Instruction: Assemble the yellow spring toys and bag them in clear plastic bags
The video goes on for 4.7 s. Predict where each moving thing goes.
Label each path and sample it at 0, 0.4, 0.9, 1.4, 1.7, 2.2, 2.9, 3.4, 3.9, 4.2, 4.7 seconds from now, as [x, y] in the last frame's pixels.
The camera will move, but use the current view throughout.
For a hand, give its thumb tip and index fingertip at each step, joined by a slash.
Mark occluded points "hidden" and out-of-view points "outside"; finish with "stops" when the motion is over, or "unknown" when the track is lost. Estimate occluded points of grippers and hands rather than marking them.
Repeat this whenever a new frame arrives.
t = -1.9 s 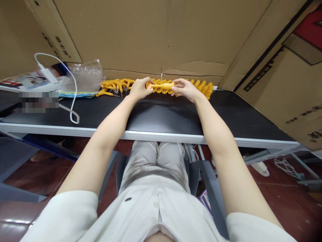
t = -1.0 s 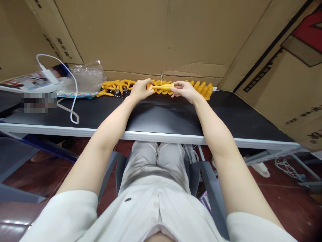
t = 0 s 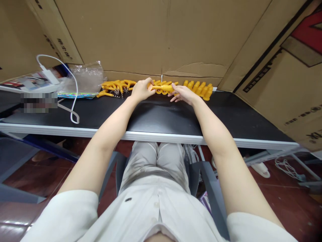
left hand: [153, 91]/[153, 86] [153, 91]/[152, 86] [154, 91]/[153, 85] [155, 91]/[154, 85] [156, 91]/[155, 85] [155, 91]/[153, 85] [154, 91]/[153, 85] [154, 91]/[154, 85] [154, 91]/[154, 85] [158, 93]/[157, 79] [156, 96]/[156, 97]
right hand: [166, 82]/[168, 90] [166, 87]/[170, 87] [167, 79]/[171, 90] [168, 75]/[170, 90] [170, 75]/[174, 90] [171, 72]/[169, 91] [166, 80]/[169, 86] [166, 78]/[170, 86] [167, 78]/[170, 85] [168, 75]/[173, 82] unknown

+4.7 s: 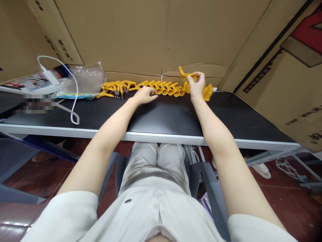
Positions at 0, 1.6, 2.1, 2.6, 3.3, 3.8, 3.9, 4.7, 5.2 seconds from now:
yellow toy handle with spring: hidden hidden hidden [136, 91] [136, 91] [138, 93] [140, 83] [150, 88] [153, 90]
yellow toy barrel: hidden [194, 89] [194, 89] [192, 96] [191, 97] [191, 97] [191, 97] [175, 91] [167, 90]
left hand: [156, 97]/[156, 98] [154, 95]/[154, 96] [135, 95]/[132, 88] [134, 94]/[130, 91] [134, 78]/[134, 75] [140, 94]/[140, 93] [140, 90]/[139, 88] [151, 92]/[152, 88] [153, 93]/[155, 88]

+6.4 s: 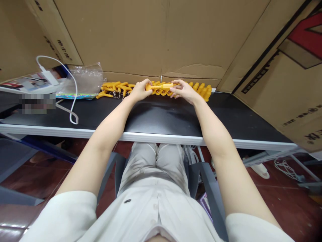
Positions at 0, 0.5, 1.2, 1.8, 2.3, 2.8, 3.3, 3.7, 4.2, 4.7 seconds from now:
left hand: [149, 92]/[152, 87] [151, 92]/[153, 87] [155, 92]/[154, 86] [156, 93]/[156, 86] [155, 93]/[155, 87] [157, 94]/[156, 88] stops
right hand: [165, 83]/[170, 87] [169, 76]/[170, 90] [166, 89]/[165, 86] [166, 95]/[167, 94] [166, 93]/[166, 92] [167, 90]/[166, 87] [167, 93]/[167, 93] [168, 89]/[165, 86] [166, 91]/[167, 91] [166, 93]/[166, 93]

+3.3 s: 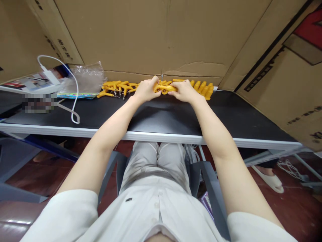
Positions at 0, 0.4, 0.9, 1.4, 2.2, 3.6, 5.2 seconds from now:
yellow toy barrel: [170, 88] [168, 85] [170, 87] [168, 88] [169, 87] [173, 82] [175, 82]
left hand: [159, 93]/[158, 84] [159, 93]/[155, 88] [158, 92]/[158, 84] [158, 93]/[157, 86] [156, 91]/[158, 82] [148, 89]/[149, 90] [131, 92]/[127, 85]
right hand: [168, 92]/[169, 92] [169, 88]/[166, 85] [167, 89]/[168, 90] [168, 91]/[168, 92] [160, 91]/[165, 90] [173, 89]/[170, 84] [188, 85]/[194, 84]

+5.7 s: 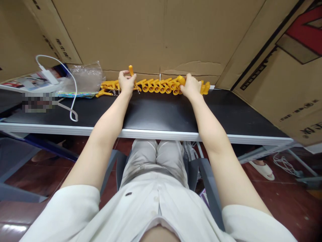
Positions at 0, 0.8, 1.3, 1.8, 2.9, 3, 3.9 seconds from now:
yellow toy handle with spring: [131, 71] [147, 80] [151, 85] [151, 86] [151, 83] stops
yellow toy barrel: [181, 81] [163, 89] [166, 87] [164, 85] [166, 83] [166, 85] [164, 85]
left hand: [142, 73]/[136, 69] [150, 80]/[149, 73] [151, 89]/[154, 82] [148, 92]/[150, 85] [149, 90]/[153, 83] [149, 90]/[153, 83] [152, 90]/[155, 82]
right hand: [178, 82]/[181, 79] [164, 94]/[163, 90] [166, 90]/[166, 85] [164, 90]/[165, 82] [167, 74]/[172, 86] [166, 73]/[170, 84] [166, 89]/[165, 86]

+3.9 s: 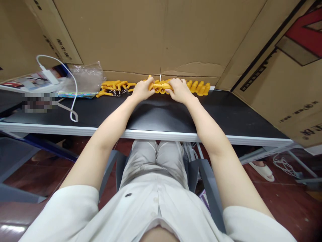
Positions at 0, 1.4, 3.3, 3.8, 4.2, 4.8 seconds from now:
yellow toy handle with spring: hidden hidden [130, 85] [130, 85] [130, 86] [137, 72]
left hand: [152, 91]/[155, 83] [154, 91]/[154, 84] [155, 95]/[155, 97] [150, 93]/[151, 93] [134, 95]/[134, 90] [141, 75]/[141, 76]
right hand: [166, 90]/[166, 87] [163, 89]/[165, 85] [186, 91]/[186, 85] [189, 90]/[187, 84] [188, 92]/[190, 85] [182, 88]/[185, 82]

